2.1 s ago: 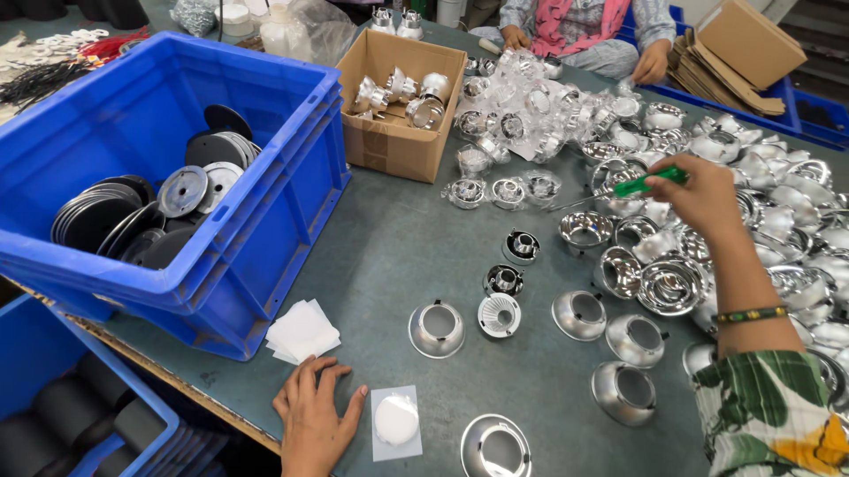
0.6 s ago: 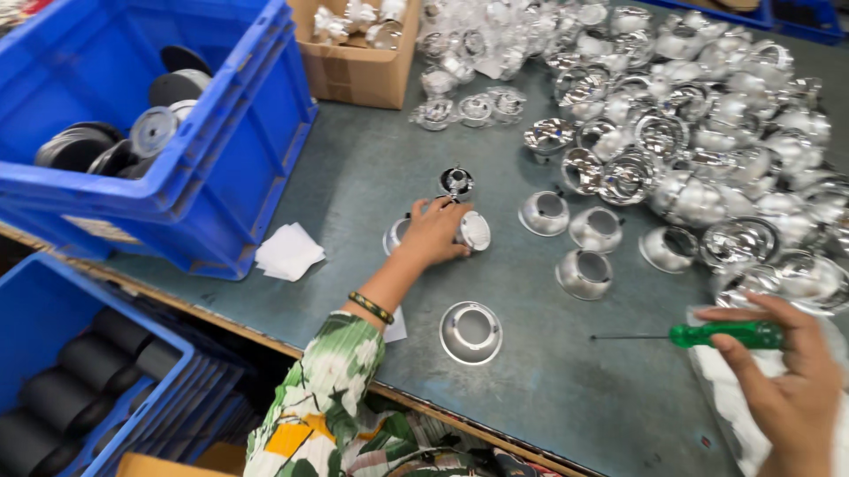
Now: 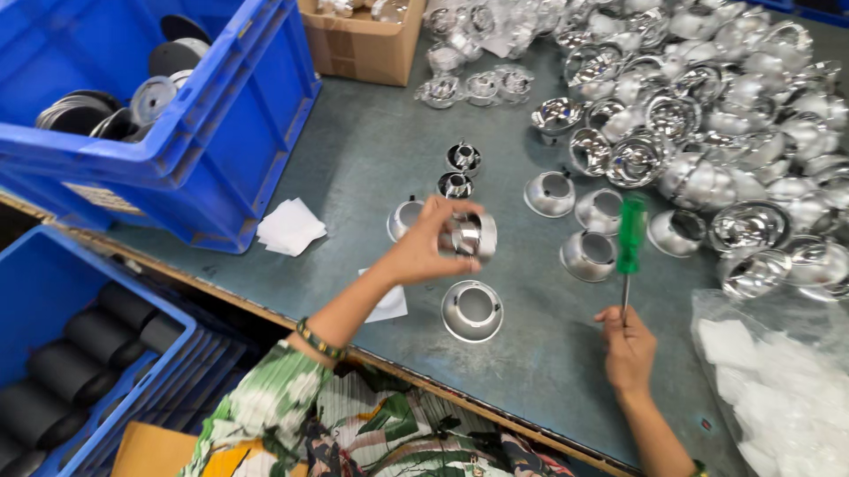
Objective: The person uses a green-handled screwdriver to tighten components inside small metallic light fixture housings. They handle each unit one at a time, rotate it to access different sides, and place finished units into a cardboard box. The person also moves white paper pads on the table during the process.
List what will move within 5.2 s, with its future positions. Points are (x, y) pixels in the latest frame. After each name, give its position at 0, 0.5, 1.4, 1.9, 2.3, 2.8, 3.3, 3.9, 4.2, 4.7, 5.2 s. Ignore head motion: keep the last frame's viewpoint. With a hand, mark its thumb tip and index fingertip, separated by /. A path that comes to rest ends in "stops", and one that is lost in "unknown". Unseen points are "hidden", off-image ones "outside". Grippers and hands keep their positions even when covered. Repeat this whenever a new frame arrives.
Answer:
green-handled screwdriver: (629, 262) (500, 251) (543, 226) (586, 137) (583, 164) (557, 129) (537, 164) (567, 293) (536, 293) (536, 301) (536, 306)
small chrome reflector insert: (467, 236) (471, 297) (460, 300) (452, 330) (450, 329) (446, 326) (443, 324) (491, 315) (492, 318) stops
silver cone housing: (472, 310) (472, 310) (472, 310) (472, 310) (472, 310) (472, 310) (472, 310) (488, 329) (490, 330) stops
silver cone housing: (549, 193) (549, 193) (549, 193) (549, 193) (549, 193) (548, 191) (504, 229) stops
silver cone housing: (601, 211) (601, 211) (601, 211) (603, 210) (581, 236) (536, 276) stops
silver cone housing: (589, 254) (589, 254) (589, 254) (589, 254) (576, 287) (570, 334) stops
left hand: (474, 270)/(478, 211) (475, 327)/(462, 260) (472, 335)/(453, 270) (468, 358)/(443, 297) (468, 358)/(443, 297) (462, 354)/(436, 295) (462, 351)/(433, 287) (509, 349)/(489, 279) (505, 351)/(495, 282) (505, 356)/(506, 289) (520, 365)/(506, 289)
right hand: (608, 312)/(596, 322) (503, 333)/(508, 298) (538, 290)/(531, 277) (616, 175)/(614, 182) (608, 208)/(599, 216) (573, 166)/(565, 173) (579, 202)/(570, 215) (578, 360)/(551, 347) (547, 358)/(528, 335) (543, 366)/(527, 341) (544, 371)/(526, 348)

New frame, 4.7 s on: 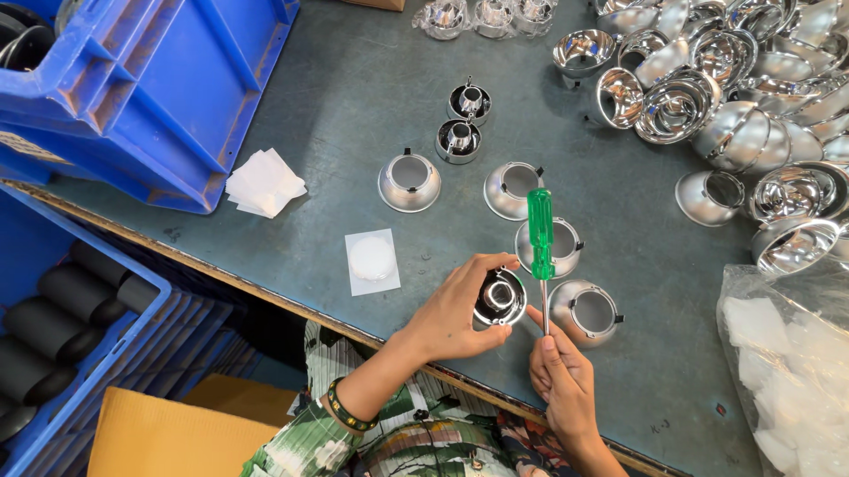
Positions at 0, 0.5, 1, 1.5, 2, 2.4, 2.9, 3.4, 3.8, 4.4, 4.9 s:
green-handled screwdriver: (543, 268) (542, 273) (572, 298) (596, 366) (570, 346) (584, 336) (588, 355) (613, 332) (589, 269) (575, 321) (553, 292)
small chrome reflector insert: (499, 297) (499, 297) (499, 305) (506, 313) (502, 296) (501, 293) (502, 287) (506, 285) (509, 286) (508, 288) (432, 134)
silver cone housing: (497, 305) (498, 306) (502, 308) (504, 317) (499, 304) (498, 302) (500, 297) (498, 300) (501, 300) (500, 301) (451, 158)
left hand: (507, 330)/(513, 258) (523, 340)/(512, 257) (520, 341)/(509, 278) (521, 344)/(515, 284) (522, 344)/(507, 264) (516, 338)/(507, 262) (516, 328)/(506, 258) (510, 325)/(491, 230) (512, 326)/(483, 224) (510, 328)/(489, 229) (418, 130)/(436, 121)
right hand: (547, 337)/(530, 309) (547, 342)/(528, 317) (576, 367)/(556, 344) (622, 433)/(608, 408) (642, 416)/(639, 392) (622, 397)/(622, 369) (633, 423)/(622, 402) (659, 399)/(648, 380) (676, 334)/(666, 306) (644, 372)/(642, 361) (554, 331)/(551, 326)

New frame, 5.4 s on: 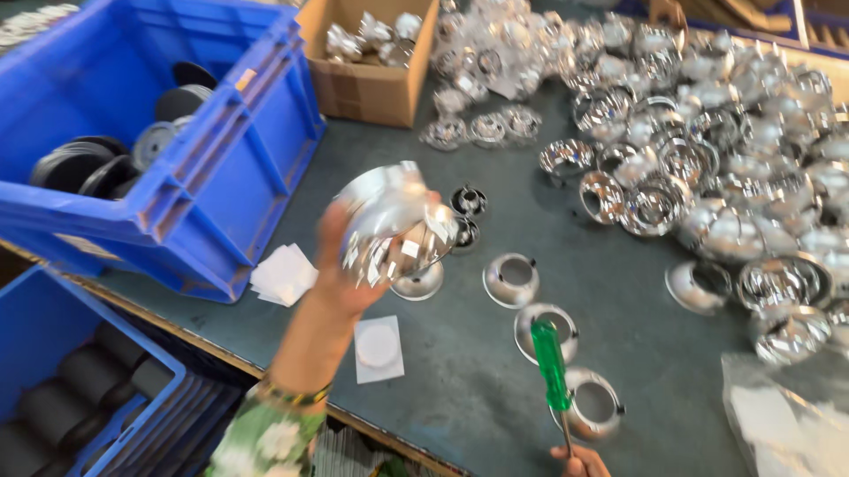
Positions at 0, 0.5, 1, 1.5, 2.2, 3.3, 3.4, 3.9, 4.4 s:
green-handled screwdriver: (558, 396) (586, 393) (563, 414) outside (586, 473) (599, 392) (590, 385) (557, 384) (567, 385)
small chrome reflector insert: (378, 201) (472, 372) (477, 370) (496, 381) (496, 385) (488, 384) (456, 370) (364, 186) hidden
silver cone housing: (398, 241) (472, 381) (478, 384) (494, 393) (495, 396) (485, 403) (488, 409) (393, 194) hidden
left hand: (347, 210)/(408, 190) (505, 411)/(467, 329) (489, 408)/(474, 331) (507, 429)/(494, 350) (509, 436)/(496, 353) (499, 423)/(481, 349) (456, 414)/(461, 345) (355, 173)/(373, 169) (407, 79)/(411, 74)
right hand: (567, 452)/(559, 445) (592, 474)/(573, 461) outside outside outside outside/(629, 444) outside/(612, 443) (567, 454)/(570, 421) unknown

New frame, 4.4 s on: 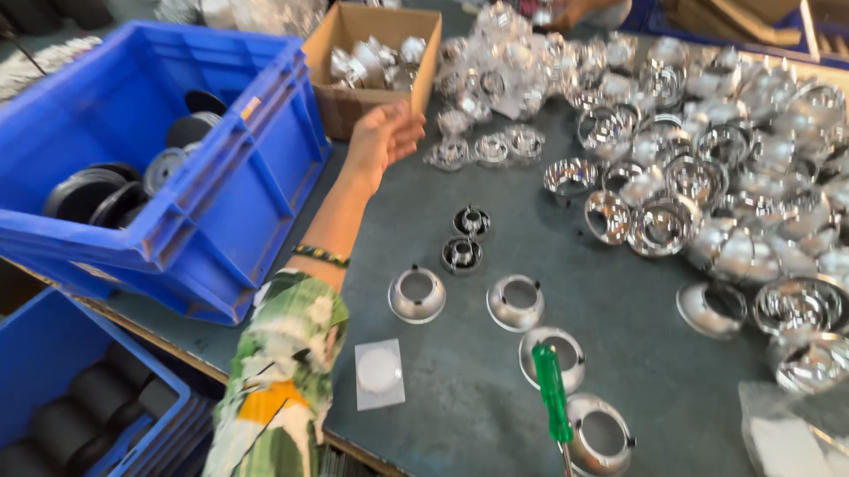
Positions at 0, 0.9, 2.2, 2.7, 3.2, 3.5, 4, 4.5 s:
green-handled screwdriver: (578, 409) (599, 411) (585, 409) (590, 409) (538, 384) (462, 355) (464, 349) (484, 357)
small chrome reflector insert: (463, 254) (463, 254) (461, 256) (443, 355) (457, 393) (418, 389) (434, 376) (459, 405)
silver cone housing: (417, 294) (478, 388) (461, 391) (461, 391) (478, 409) (440, 402) (446, 389) (462, 407)
left hand: (410, 102)/(415, 96) (475, 408)/(489, 336) (459, 277)/(464, 231) (443, 388)/(458, 313) (460, 433)/(465, 357) (436, 412)/(450, 347) (442, 396)/(465, 346) (463, 443)/(457, 370)

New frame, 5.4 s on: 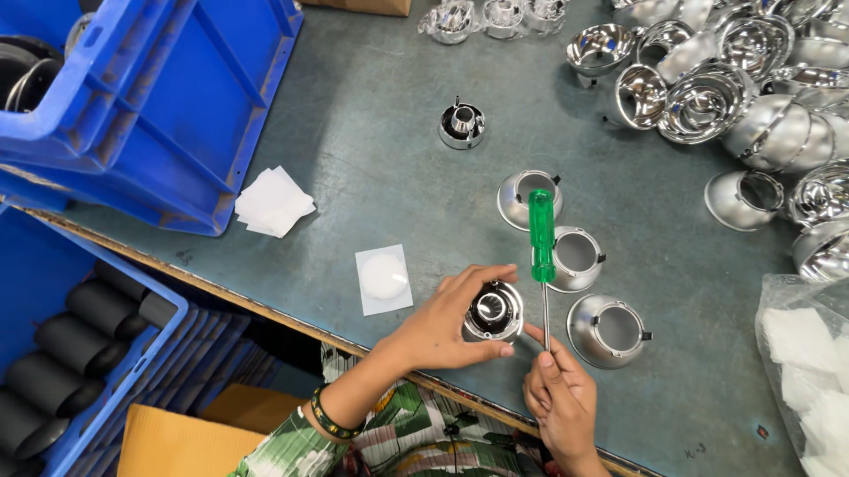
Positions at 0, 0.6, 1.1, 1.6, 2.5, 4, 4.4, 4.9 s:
green-handled screwdriver: (543, 270) (537, 275) (540, 280) (562, 279) (643, 349) (569, 304) (574, 334) (619, 336)
small chrome reflector insert: (492, 309) (500, 318) (508, 324) (516, 327) (507, 314) (516, 294) (506, 305) (504, 307)
silver cone housing: (492, 319) (500, 325) (509, 332) (517, 336) (507, 322) (516, 300) (506, 313) (504, 315)
left hand: (508, 357)/(509, 266) (517, 363)/(508, 264) (523, 365)/(523, 290) (528, 355)/(529, 298) (529, 351)/(504, 278) (524, 334)/(503, 260) (527, 342)/(495, 272) (522, 341)/(495, 274)
right hand: (547, 356)/(527, 329) (540, 363)/(531, 332) (556, 362)/(538, 337) (570, 361)/(555, 327) (633, 450)/(642, 404) (589, 377)/(587, 345) (613, 419)/(613, 386) (645, 422)/(639, 393)

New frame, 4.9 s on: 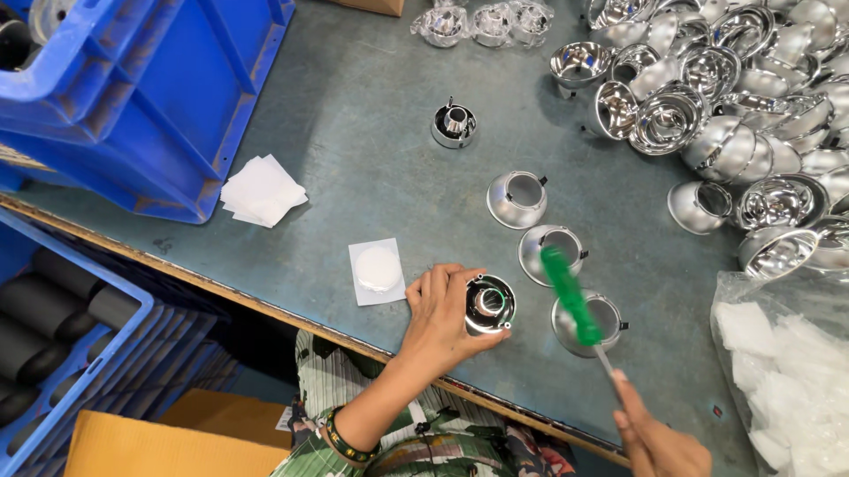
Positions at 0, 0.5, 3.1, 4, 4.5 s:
green-handled screwdriver: (589, 333) (549, 346) (564, 323) (536, 341) (578, 335)
left hand: (505, 336)/(480, 270) (476, 343)/(462, 266) (513, 329)/(489, 264) (505, 330)/(480, 263) (506, 326)/(479, 260)
right hand: (612, 413)/(608, 386) (579, 422)/(578, 389) (570, 379)/(569, 350) (560, 415)/(553, 386) (577, 408)/(579, 371)

